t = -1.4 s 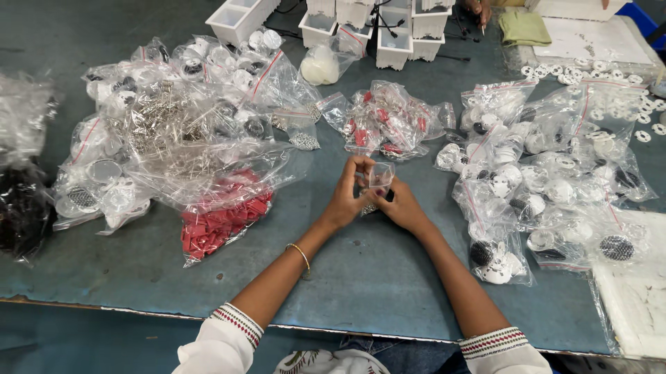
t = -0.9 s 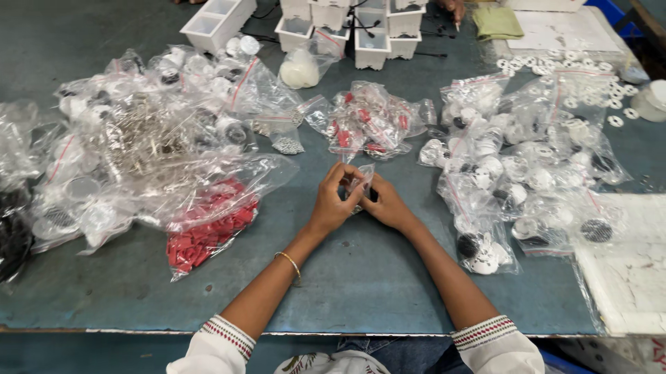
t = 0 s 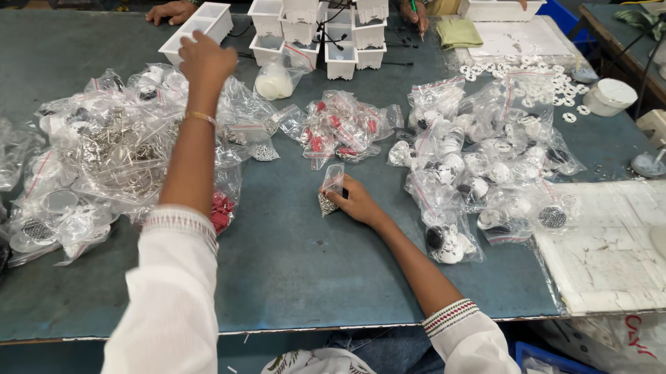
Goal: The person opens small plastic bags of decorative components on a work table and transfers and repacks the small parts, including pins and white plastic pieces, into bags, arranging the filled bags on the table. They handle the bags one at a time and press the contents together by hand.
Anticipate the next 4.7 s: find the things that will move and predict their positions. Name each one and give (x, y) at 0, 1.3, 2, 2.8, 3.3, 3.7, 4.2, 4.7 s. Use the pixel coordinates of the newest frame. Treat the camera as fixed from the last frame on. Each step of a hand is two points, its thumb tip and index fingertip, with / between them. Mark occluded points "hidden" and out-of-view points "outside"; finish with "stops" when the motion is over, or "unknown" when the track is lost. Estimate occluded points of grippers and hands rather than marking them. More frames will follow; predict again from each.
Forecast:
small clear plastic pouch: (331, 190) (335, 186) (362, 174) (312, 150) (329, 157) (319, 150) (317, 147) (303, 139)
red-striped zip bag of small metal parts: (243, 111) (262, 89) (266, 139) (270, 135) (263, 145) (266, 146) stops
left hand: (235, 45)/(200, 27) (267, 41)/(262, 36) (293, 118)/(288, 105) (288, 143)/(286, 130) (298, 146)/(301, 135) (295, 146)/(296, 134) (298, 147)/(302, 135) (292, 144)/(290, 130)
right hand: (327, 194)/(324, 190) (331, 187)/(327, 185) (359, 165)/(354, 171) (311, 150)/(300, 144) (313, 142)/(310, 143) (306, 134)/(299, 135) (308, 147)/(305, 149) (305, 145)/(310, 143)

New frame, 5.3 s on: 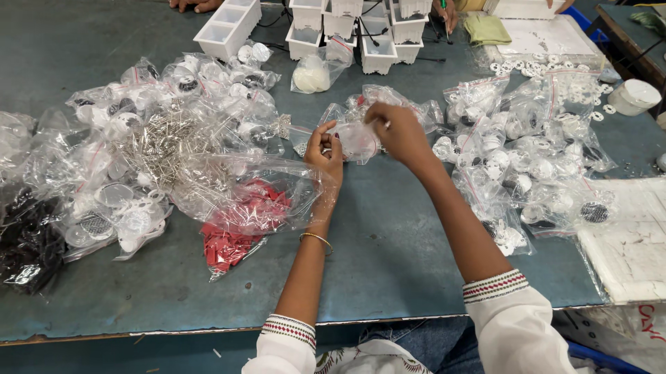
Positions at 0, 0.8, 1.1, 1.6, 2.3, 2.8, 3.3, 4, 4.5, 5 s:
small clear plastic pouch: (361, 137) (375, 170) (357, 118) (326, 52) (366, 165) (366, 172) (362, 171) (367, 183) (365, 182) (361, 180)
red-striped zip bag of small metal parts: (338, 143) (338, 142) (333, 120) (328, 99) (320, 115) stops
left hand: (338, 137)/(334, 122) (329, 134)/(326, 119) (306, 135)/(302, 126) (301, 139)/(303, 133) (354, 146)/(347, 139) (361, 158)/(356, 153) (355, 157)/(356, 160) (354, 155)/(356, 155) stops
right hand: (379, 120)/(375, 116) (360, 144)/(367, 155) (349, 80)/(351, 94) (340, 24)/(330, 28) (380, 130)/(369, 142) (384, 154)/(381, 148) (378, 158)/(375, 156) (376, 162)/(373, 164) stops

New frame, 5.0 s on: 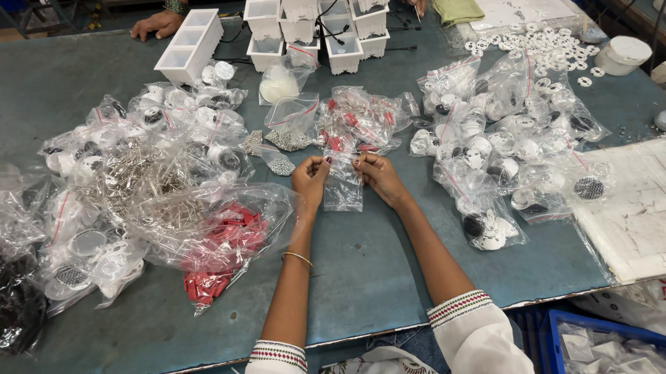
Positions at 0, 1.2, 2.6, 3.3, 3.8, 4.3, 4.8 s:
small clear plastic pouch: (343, 185) (348, 180) (348, 174) stops

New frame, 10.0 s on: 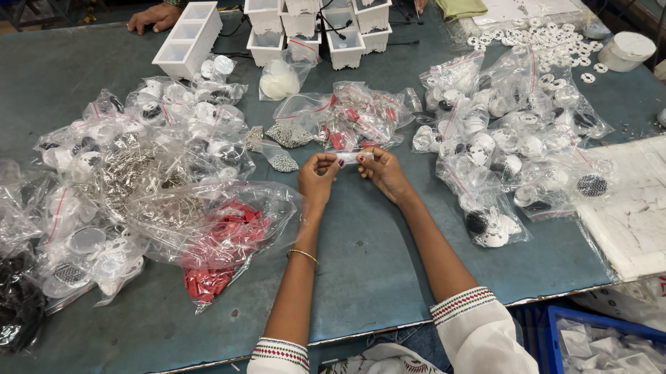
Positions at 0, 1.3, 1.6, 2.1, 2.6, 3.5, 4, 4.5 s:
small clear plastic pouch: (350, 159) (350, 160) (350, 160) (348, 159) (343, 158) (349, 177) (342, 178) (344, 181)
left hand: (340, 160)/(335, 158) (342, 163)/(335, 161) (343, 164)/(338, 158) (335, 160)/(337, 159) (341, 161)/(344, 164) (345, 166)/(351, 168) (335, 163)/(348, 166) (341, 168)/(349, 160)
right hand: (362, 157)/(359, 156) (361, 158)/(358, 155) (361, 158)/(357, 156) (361, 158)/(358, 154) (356, 168)/(352, 161) (356, 164)/(351, 160) (355, 164)/(346, 164) (354, 170)/(347, 166)

